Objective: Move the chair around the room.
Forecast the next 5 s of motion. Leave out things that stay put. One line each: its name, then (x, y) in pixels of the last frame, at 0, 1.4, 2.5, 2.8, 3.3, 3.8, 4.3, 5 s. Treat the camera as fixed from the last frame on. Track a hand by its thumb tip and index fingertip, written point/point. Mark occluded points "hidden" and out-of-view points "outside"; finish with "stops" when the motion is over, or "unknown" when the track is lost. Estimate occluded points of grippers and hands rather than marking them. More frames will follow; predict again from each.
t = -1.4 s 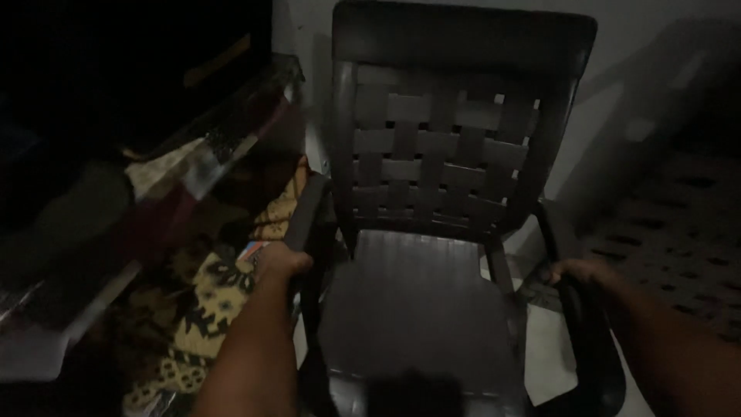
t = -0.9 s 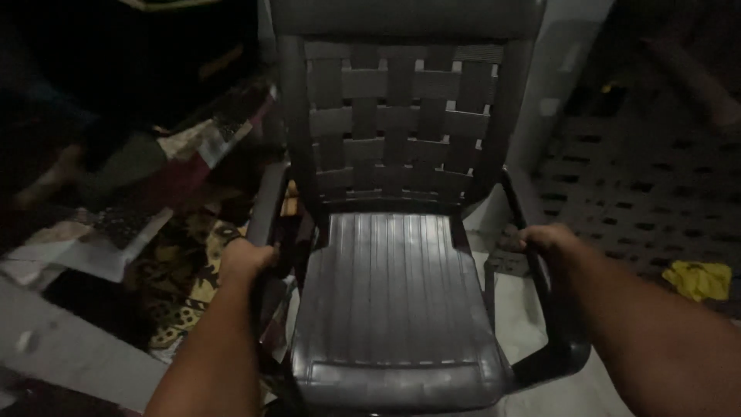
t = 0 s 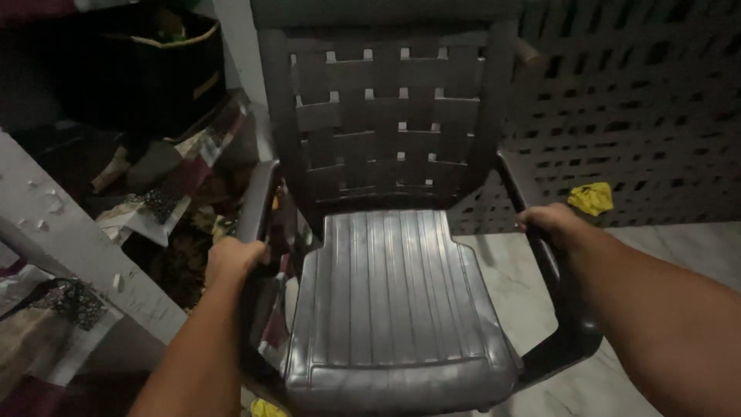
dark grey plastic armchair: (386, 212) outside hidden hidden hidden hidden hidden hidden
left hand: (265, 259)/(244, 258) outside outside outside outside outside outside outside

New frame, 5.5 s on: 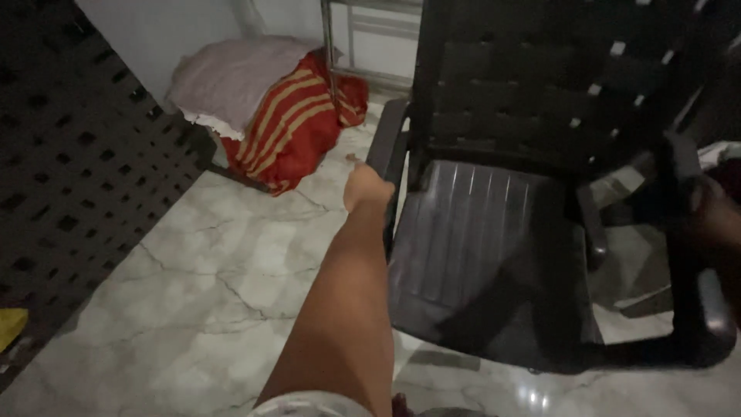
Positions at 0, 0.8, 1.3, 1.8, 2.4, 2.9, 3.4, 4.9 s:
dark grey plastic armchair: (500, 170) (497, 151) (493, 152) (481, 155) (457, 169) (457, 169) (457, 169) hidden
left hand: (388, 187)/(358, 167) (401, 181)/(389, 137) (403, 177)/(390, 137) (397, 170)/(393, 144) (387, 155)/(382, 142) (228, 171)/(221, 164) (14, 306)/(4, 292) unknown
right hand: (677, 218)/(702, 205) (618, 194)/(642, 151) (609, 185)/(625, 143) (598, 193)/(601, 186) (588, 181)/(595, 163) (466, 125)/(465, 97) (296, 141)/(281, 118) unknown

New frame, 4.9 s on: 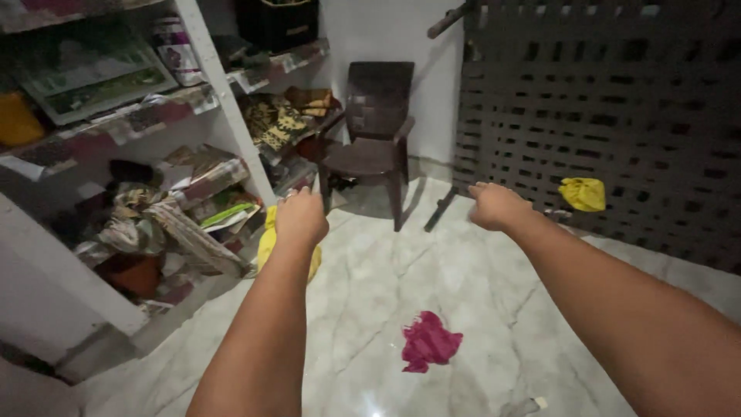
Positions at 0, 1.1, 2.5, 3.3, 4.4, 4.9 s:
left hand: (314, 213)/(314, 206) (291, 144)/(289, 138) (310, 92)/(310, 92) (318, 105)/(318, 101) (312, 126)/(310, 119) (315, 120)/(309, 117)
right hand: (478, 215)/(472, 187) (402, 155)/(403, 138) (392, 118)/(395, 107) (399, 135)/(403, 128) (403, 150)/(419, 142) (404, 139)/(415, 126)

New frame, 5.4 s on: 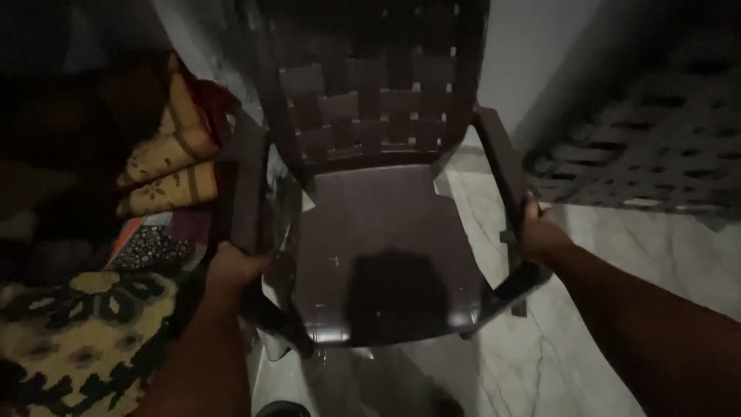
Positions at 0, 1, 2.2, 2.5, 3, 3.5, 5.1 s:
brown plastic armchair: (373, 170) (384, 185) outside outside hidden hidden hidden
left hand: (270, 255)/(233, 250) (260, 276)/(245, 275) outside/(532, 401) outside outside unknown
right hand: (517, 244)/(537, 192) (534, 254)/(563, 233) outside unknown

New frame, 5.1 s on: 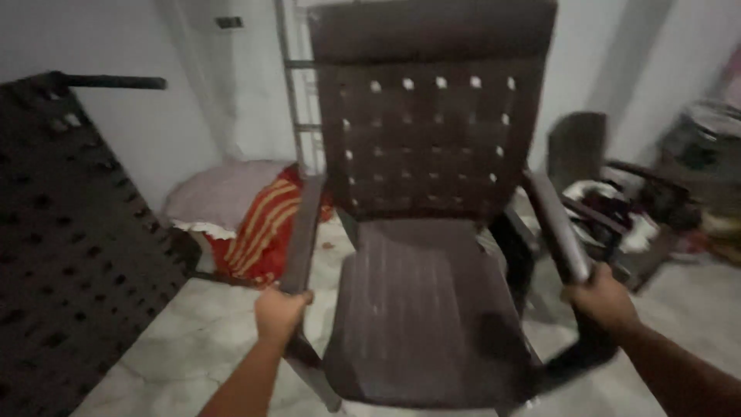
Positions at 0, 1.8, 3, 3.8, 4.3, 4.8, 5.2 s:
brown plastic armchair: (417, 220) (470, 186) (470, 201) (471, 198) (469, 193) (464, 199) (460, 208)
left hand: (312, 299)/(290, 300) (373, 268)/(351, 261) (383, 284)/(361, 284) (384, 246)/(362, 240) (390, 240)/(363, 213) (388, 243)/(363, 218) (391, 246)/(377, 226)
right hand: (565, 294)/(596, 277) (660, 274)/(679, 258) (619, 278)/(648, 257) (582, 233)/(607, 214) (570, 229)/(592, 207) (558, 240)/(592, 216) (546, 238)/(566, 235)

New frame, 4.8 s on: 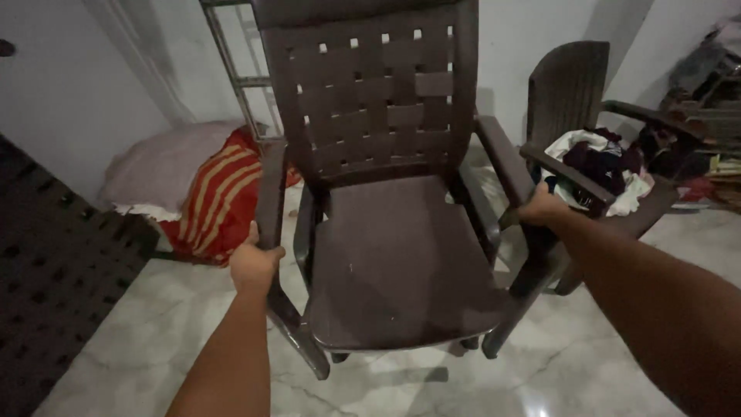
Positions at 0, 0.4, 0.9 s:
left hand: (284, 253)/(250, 221) (299, 248)/(281, 222) (296, 270)/(275, 243)
right hand: (506, 222)/(548, 187) (495, 216)/(519, 210) (475, 226)/(483, 218)

